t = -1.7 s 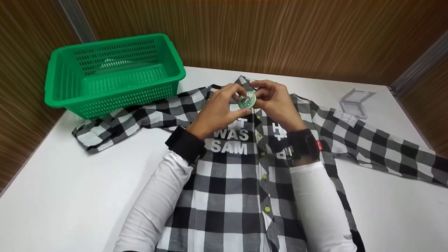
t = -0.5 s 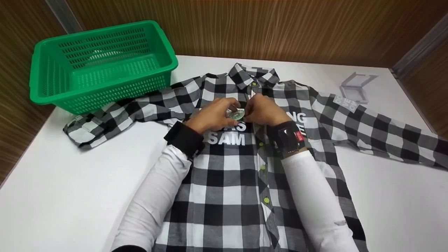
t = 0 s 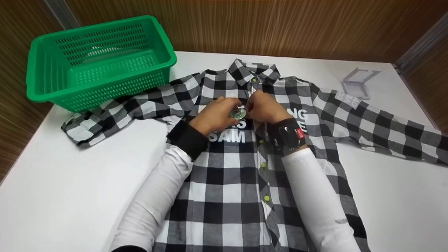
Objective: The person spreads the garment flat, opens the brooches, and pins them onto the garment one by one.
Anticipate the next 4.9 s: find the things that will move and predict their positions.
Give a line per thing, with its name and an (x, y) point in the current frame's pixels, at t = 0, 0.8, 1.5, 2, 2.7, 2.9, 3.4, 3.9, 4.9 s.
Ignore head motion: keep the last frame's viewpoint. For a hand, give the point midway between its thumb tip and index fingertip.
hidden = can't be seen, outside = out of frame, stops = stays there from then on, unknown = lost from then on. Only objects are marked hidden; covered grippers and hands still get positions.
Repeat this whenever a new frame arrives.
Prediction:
left hand: (244, 113) (245, 115) (247, 112) (250, 107) (252, 108) (252, 107) (249, 107) (248, 109) (247, 111)

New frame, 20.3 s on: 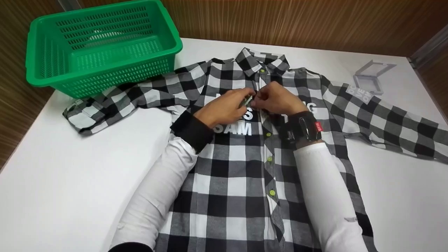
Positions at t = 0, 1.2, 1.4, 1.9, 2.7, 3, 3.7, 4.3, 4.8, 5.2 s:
round green brooch: (246, 101) (246, 101) (246, 101) (247, 101) (247, 100) (248, 103) (251, 104) stops

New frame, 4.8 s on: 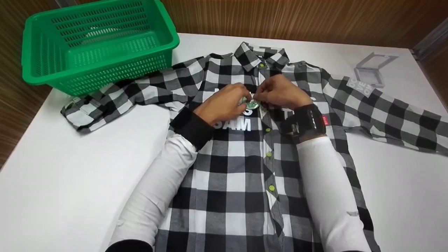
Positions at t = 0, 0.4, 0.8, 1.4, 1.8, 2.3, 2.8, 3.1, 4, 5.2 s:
round green brooch: (251, 104) (250, 101) (250, 99) (251, 96) (252, 97) (253, 97) (252, 96) (255, 95) hidden hidden

